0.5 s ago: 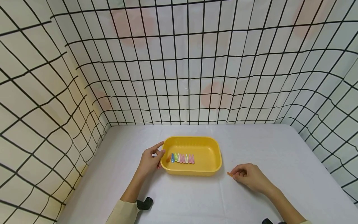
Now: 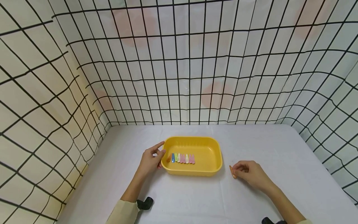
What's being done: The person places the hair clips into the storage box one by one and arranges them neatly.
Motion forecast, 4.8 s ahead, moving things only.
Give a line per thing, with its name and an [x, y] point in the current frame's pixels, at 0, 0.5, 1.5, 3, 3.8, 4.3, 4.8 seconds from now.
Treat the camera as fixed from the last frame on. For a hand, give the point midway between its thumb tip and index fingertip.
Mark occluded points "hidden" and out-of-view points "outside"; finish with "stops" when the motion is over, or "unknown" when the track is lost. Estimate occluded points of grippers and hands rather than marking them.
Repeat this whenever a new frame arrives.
orange hair clip: [232, 170] [230, 160] [220, 147] [195, 151] [196, 159] stops
right hand: [234, 171] [233, 159] [223, 147] [197, 150] [199, 157] stops

